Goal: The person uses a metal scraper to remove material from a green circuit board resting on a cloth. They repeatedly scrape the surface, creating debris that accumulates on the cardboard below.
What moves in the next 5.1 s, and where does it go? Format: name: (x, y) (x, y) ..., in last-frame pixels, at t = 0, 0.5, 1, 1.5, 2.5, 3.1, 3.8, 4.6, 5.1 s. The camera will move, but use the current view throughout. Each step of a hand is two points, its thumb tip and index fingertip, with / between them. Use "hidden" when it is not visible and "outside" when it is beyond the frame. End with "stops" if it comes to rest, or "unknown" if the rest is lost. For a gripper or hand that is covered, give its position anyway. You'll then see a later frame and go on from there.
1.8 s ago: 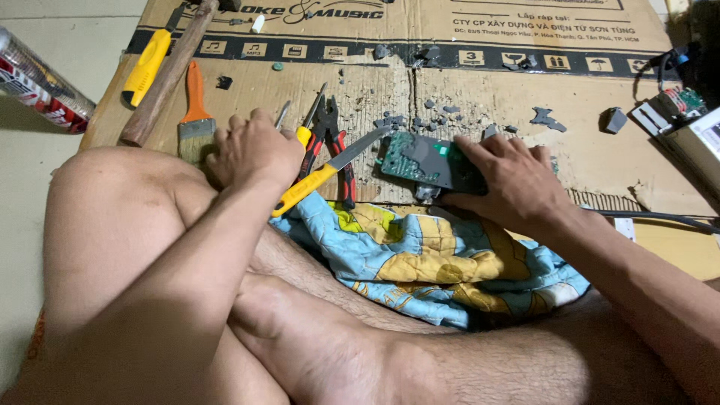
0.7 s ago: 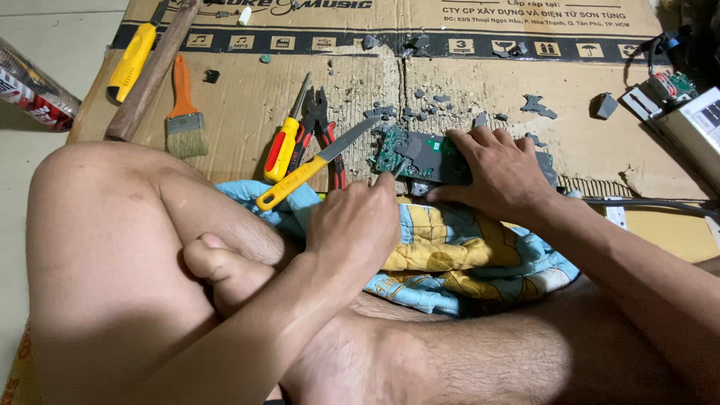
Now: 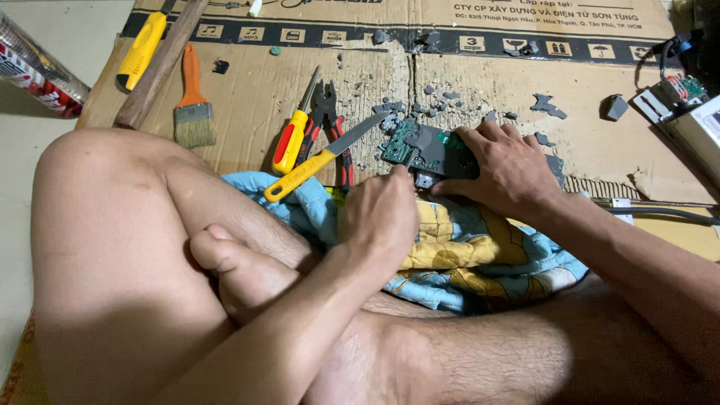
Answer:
green circuit board with gray potting and cable: (459, 155) (460, 155) (460, 156) (461, 153) (452, 143) (474, 158) stops
left hand: (405, 189)/(406, 188) (411, 177)/(419, 188) (407, 165)/(410, 181) (407, 175)/(404, 166) (407, 178)/(406, 171) (395, 177)/(398, 181) (394, 178)/(394, 187) (394, 177)/(394, 177) (392, 177)/(391, 174)
right hand: (433, 191)/(457, 131) (428, 188)/(458, 131) (430, 190)/(457, 129) (429, 186)/(461, 130) (419, 151)/(443, 122) (409, 151)/(436, 128) (407, 153)/(440, 126) (420, 137)/(430, 129) (425, 145)/(439, 136)

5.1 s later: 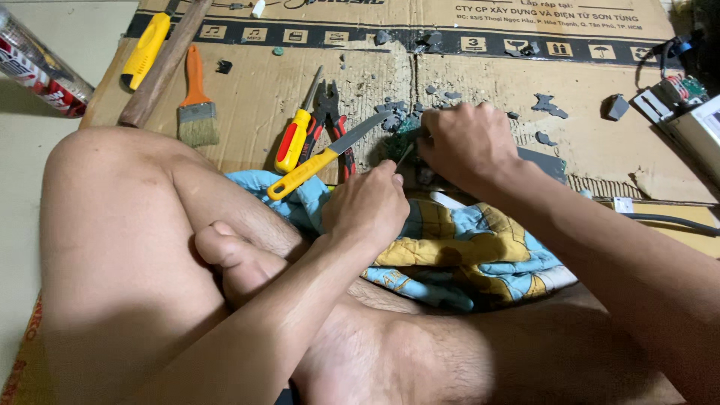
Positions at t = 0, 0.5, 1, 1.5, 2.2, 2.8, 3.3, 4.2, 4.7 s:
green circuit board with gray potting and cable: (472, 158) (457, 146) (457, 145) (472, 154) (448, 153) (458, 161) (477, 166) (473, 161) (469, 162)
left hand: (394, 175)/(393, 173) (397, 177)/(397, 176) (407, 172)/(417, 181) (408, 170)/(406, 181) (399, 170)/(403, 173) (395, 174)/(376, 198) (396, 169)/(378, 190) (395, 167)/(382, 181) (406, 163)/(391, 188)
right hand: (426, 145)/(440, 135) (441, 153)/(443, 135) (428, 160)/(442, 136) (413, 147)/(435, 129) (419, 173)/(437, 137) (423, 173)/(432, 149) (424, 157)/(440, 150) (453, 217)/(480, 132) (451, 198)/(469, 132)

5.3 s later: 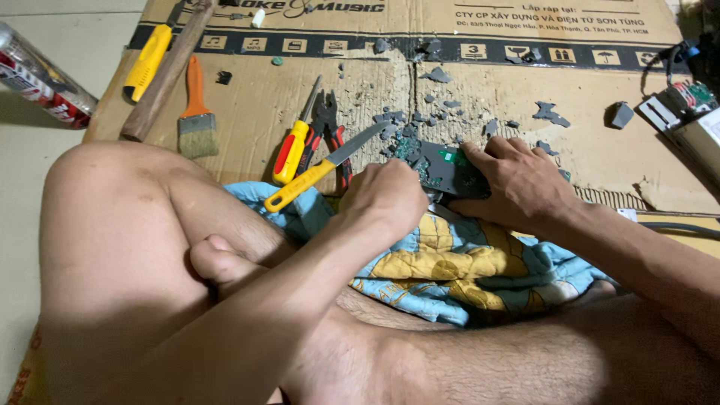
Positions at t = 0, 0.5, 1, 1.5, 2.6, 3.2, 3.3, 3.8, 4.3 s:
small screwdriver-style metal scraper: hidden hidden hidden hidden (387, 168) (398, 179) stops
left hand: (412, 183)/(409, 207) (409, 182)/(415, 208) (407, 196)/(406, 200) (409, 193)/(409, 203) (369, 185)/(387, 173) (380, 182)/(392, 183) (381, 184)/(392, 185) (383, 187)/(394, 185) (384, 184)/(399, 183)
right hand: (454, 207)/(464, 142) (454, 206)/(464, 142) (455, 207)/(467, 142) (455, 207)/(467, 144) (431, 214)/(463, 137) (421, 201)/(455, 139) stops

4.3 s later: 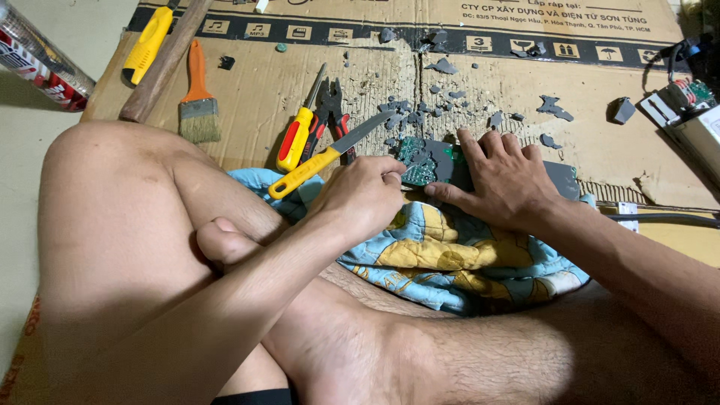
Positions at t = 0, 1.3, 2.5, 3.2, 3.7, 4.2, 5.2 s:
small screwdriver-style metal scraper: (406, 171) hidden hidden hidden (382, 167) (397, 155) (386, 159)
left hand: (390, 171)/(403, 172) (414, 171)/(422, 168) (417, 167)/(425, 162) (430, 192)/(430, 168) (386, 144)/(392, 147) (390, 164)/(397, 157) (397, 162)/(381, 153)
right hand: (426, 190)/(462, 129) (433, 186)/(472, 149) (439, 189)/(475, 151) (445, 187)/(477, 150) (425, 189)/(475, 150) (421, 146)/(450, 138) (458, 155)/(469, 150)

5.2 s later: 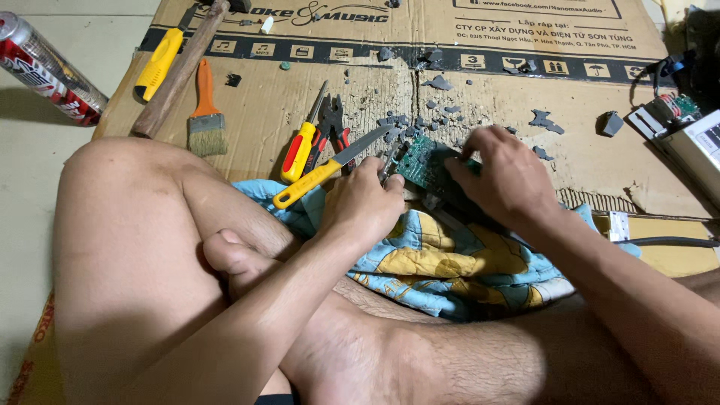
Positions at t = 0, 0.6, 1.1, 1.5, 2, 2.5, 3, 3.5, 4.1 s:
green circuit board with gray potting and cable: (464, 182) (479, 183) (476, 169) (470, 168) stops
small screwdriver-style metal scraper: (385, 170) (402, 162) (391, 156) (404, 161) (405, 163) (402, 159) (405, 158) hidden hidden
left hand: (396, 173)/(380, 165) (400, 179)/(402, 177) (387, 164)/(389, 156) (393, 168)/(399, 169) (392, 170)/(404, 167) (386, 187)/(402, 180) (387, 183)/(403, 172) (403, 170)/(411, 173) (401, 188)/(408, 184)
right hand: (453, 166)/(464, 162) (448, 213)/(503, 172) (458, 207)/(490, 154) (432, 189)/(466, 135) (433, 174)/(461, 138) stops

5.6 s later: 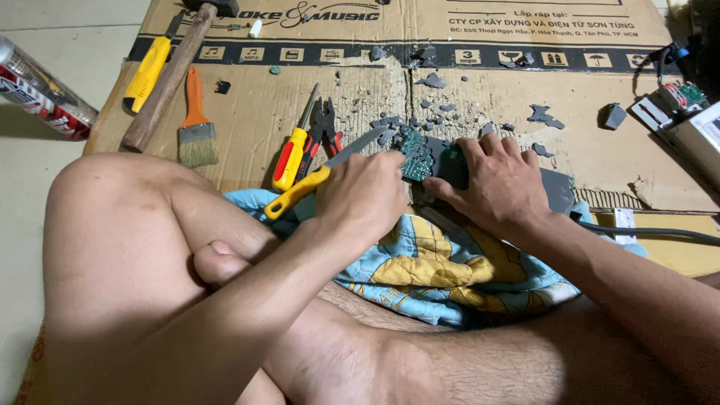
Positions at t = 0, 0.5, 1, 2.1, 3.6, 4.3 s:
green circuit board with gray potting and cable: (465, 169) (464, 171) (466, 170) (470, 172) (484, 167) (483, 168)
small screwdriver-style metal scraper: hidden hidden hidden (377, 165) (399, 191) (403, 194)
left hand: (391, 177)/(400, 173) (423, 184)/(419, 185) (412, 185)/(422, 178) (372, 178)/(376, 171) (382, 198)/(384, 205) (381, 200)/(386, 203)
right hand: (428, 179)/(459, 143) (438, 182)/(469, 152) (439, 175)/(473, 152) (438, 204)/(466, 144) (465, 198)/(466, 141) (451, 207)/(463, 146)

